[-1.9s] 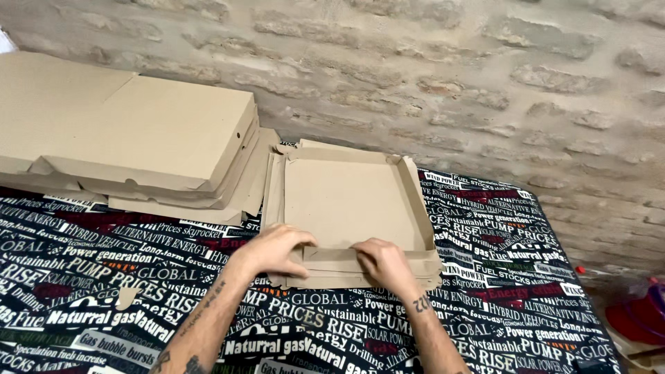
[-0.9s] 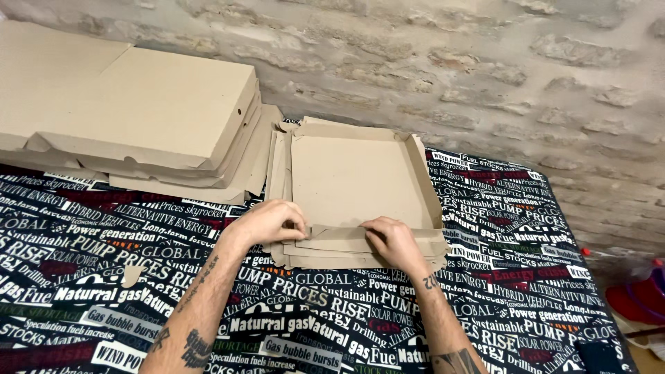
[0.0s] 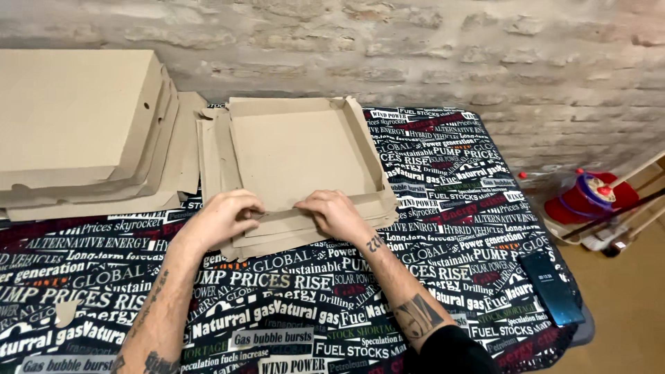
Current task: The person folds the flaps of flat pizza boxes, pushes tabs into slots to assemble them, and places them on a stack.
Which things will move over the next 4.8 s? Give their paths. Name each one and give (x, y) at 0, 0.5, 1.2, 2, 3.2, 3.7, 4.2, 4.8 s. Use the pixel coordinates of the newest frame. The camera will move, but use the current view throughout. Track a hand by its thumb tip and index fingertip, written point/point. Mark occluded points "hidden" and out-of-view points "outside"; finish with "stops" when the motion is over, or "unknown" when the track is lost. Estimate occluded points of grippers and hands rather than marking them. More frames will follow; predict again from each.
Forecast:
brown cardboard pizza box lid: (301, 161) (299, 162) (297, 158) (304, 153) outside outside stops
left hand: (257, 225)/(263, 215) (248, 227)/(250, 215) (259, 221)/(258, 216) (265, 221)/(265, 213) outside (156, 204)/(152, 182) (236, 216)/(237, 211) (239, 206)/(236, 205)
right hand: (311, 209)/(297, 207) (314, 211)/(301, 215) (306, 208)/(300, 191) (304, 209)/(299, 207) (331, 187)/(327, 166) (309, 217)/(305, 213) (326, 199)/(317, 197) (319, 202)/(310, 200)

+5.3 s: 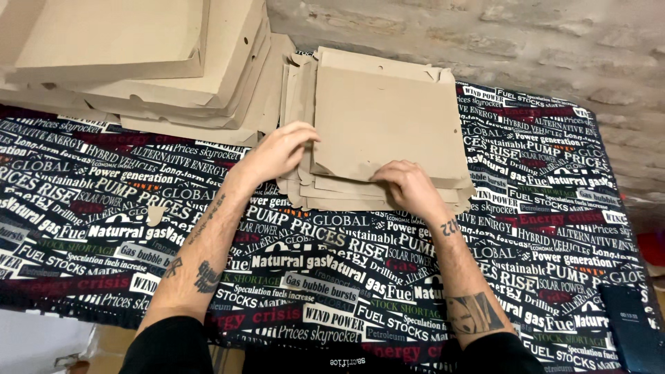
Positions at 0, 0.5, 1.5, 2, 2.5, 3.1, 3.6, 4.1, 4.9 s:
brown cardboard pizza box base: (387, 125) (366, 124) (377, 136) (389, 134) (391, 130) (364, 123) (357, 118) (354, 113) (362, 112)
left hand: (303, 152)/(320, 143) (324, 191)/(328, 170) (290, 145)/(299, 133) (337, 206)/(339, 199) (334, 188)/(329, 186) (282, 160)/(284, 158) (381, 197)/(384, 194) (401, 179)/(388, 177) (399, 181)/(391, 182)
right hand: (385, 179)/(370, 180) (369, 178)/(357, 178) (429, 189)/(422, 180) (380, 190)/(392, 191) (377, 187)/(382, 184) (402, 174)/(399, 159) (430, 181)/(422, 167) (419, 175)/(412, 162) (406, 171)/(407, 165)

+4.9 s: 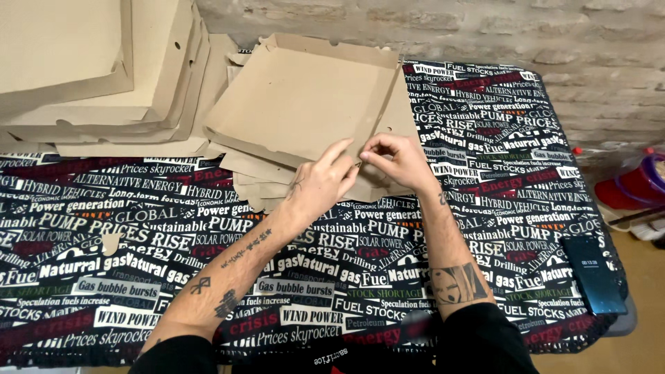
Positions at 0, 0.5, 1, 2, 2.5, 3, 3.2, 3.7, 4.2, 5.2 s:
brown cardboard pizza box lid: (58, 50) (58, 50) (10, 35) (355, 71) (323, 125) (318, 98) (310, 112) (318, 115) (302, 199) (302, 187)
brown cardboard pizza box base: (306, 104) (320, 114) (311, 120) (329, 187) (246, 110) hidden hidden hidden hidden hidden
left hand: (355, 168)/(347, 170) (251, 93)/(228, 74) (104, 76)/(108, 61) (257, 115)/(236, 110) (265, 152)/(245, 153) (246, 144)/(238, 133) (235, 154)/(221, 145) (238, 164)/(227, 156) (233, 260)/(224, 243) (240, 133)/(225, 137)
right hand: (363, 157)/(362, 151) (393, 161)/(388, 157) (389, 162)/(385, 155) (435, 144)/(444, 128) (388, 155)/(395, 164) (390, 149)/(400, 155) (381, 153)/(391, 160) (391, 156)/(393, 163) (392, 231)/(395, 225) (372, 137)/(383, 144)

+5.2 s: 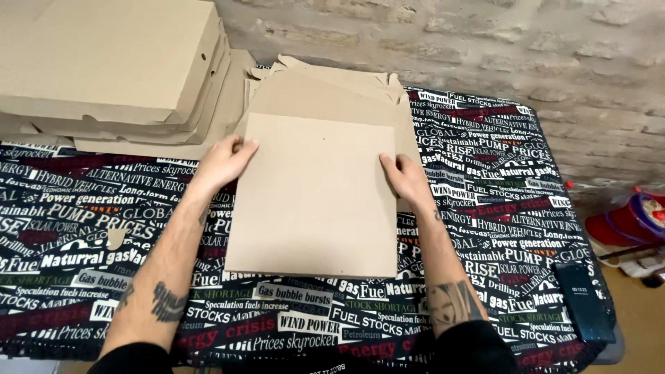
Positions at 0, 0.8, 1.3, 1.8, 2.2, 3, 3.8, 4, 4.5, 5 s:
brown cardboard pizza box lid: (315, 193) (313, 174) (300, 172) (309, 177) (314, 187) (317, 184) (315, 193) (313, 187) (328, 175) (335, 186)
brown cardboard pizza box base: hidden hidden hidden hidden (329, 86) (327, 88) hidden hidden hidden (220, 99)
left hand: (258, 139)/(242, 142) (261, 107)/(257, 120) (215, 101)/(222, 78) (193, 113)/(206, 97) (193, 122)/(214, 111) (186, 122)/(217, 118) (194, 117)/(209, 113) (198, 106)/(195, 104) (201, 85)/(214, 77) (233, 119)/(223, 93)
right hand: (381, 153)/(390, 161) (387, 135)/(387, 148) (391, 123)/(390, 125) (411, 130)/(418, 105) (422, 144)/(430, 116) (432, 142)/(440, 115) (425, 129)/(429, 98) (428, 127)/(436, 96) (438, 126)/(444, 97) (464, 129)/(465, 99)

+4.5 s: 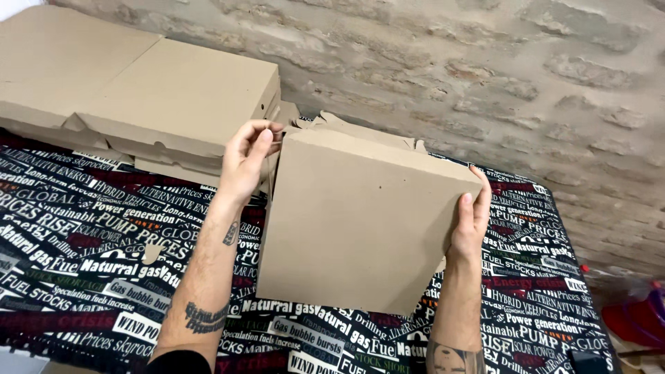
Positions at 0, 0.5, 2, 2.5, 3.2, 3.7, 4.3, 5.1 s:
brown cardboard pizza box lid: (364, 222) (368, 233) (364, 243) (380, 202) (111, 95) (18, 71) (14, 76) (61, 71)
left hand: (272, 131)/(281, 125) (300, 164)/(293, 142) (287, 165)/(317, 141) (308, 223)/(299, 161) (12, 118)/(17, 109) (91, 89)/(3, 62) (150, 108)/(127, 103) (140, 130)/(116, 113)
right hand: (468, 193)/(474, 168) (491, 199)/(493, 172) (482, 194)/(479, 173) (489, 187)/(491, 178) (419, 194)/(407, 174) (409, 197)/(401, 181) (404, 200)/(394, 183) (375, 218)/(377, 196)

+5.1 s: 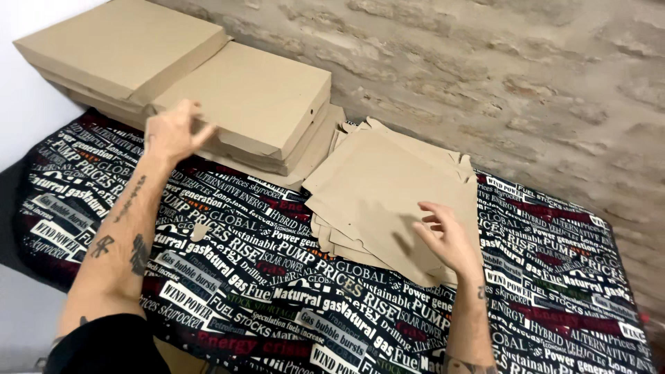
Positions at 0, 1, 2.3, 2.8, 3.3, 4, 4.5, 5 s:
brown cardboard pizza box blank: (390, 195) (394, 192) (404, 189) (401, 200) (410, 198) (404, 193) (405, 196) (387, 191)
left hand: (207, 119)/(190, 102) (313, 193)/(315, 192) (332, 222)/(344, 214) (326, 221)/(324, 218) (324, 235)/(326, 223) (329, 226)/(334, 224) (338, 234)/(345, 230) (317, 223)/(324, 196)
right hand: (415, 225)/(419, 204) (385, 259)/(379, 240) (412, 247)/(397, 241) (481, 223)/(477, 209) (390, 245)/(380, 237) (387, 243)/(373, 234) (376, 249)/(361, 238) (440, 240)/(437, 247)

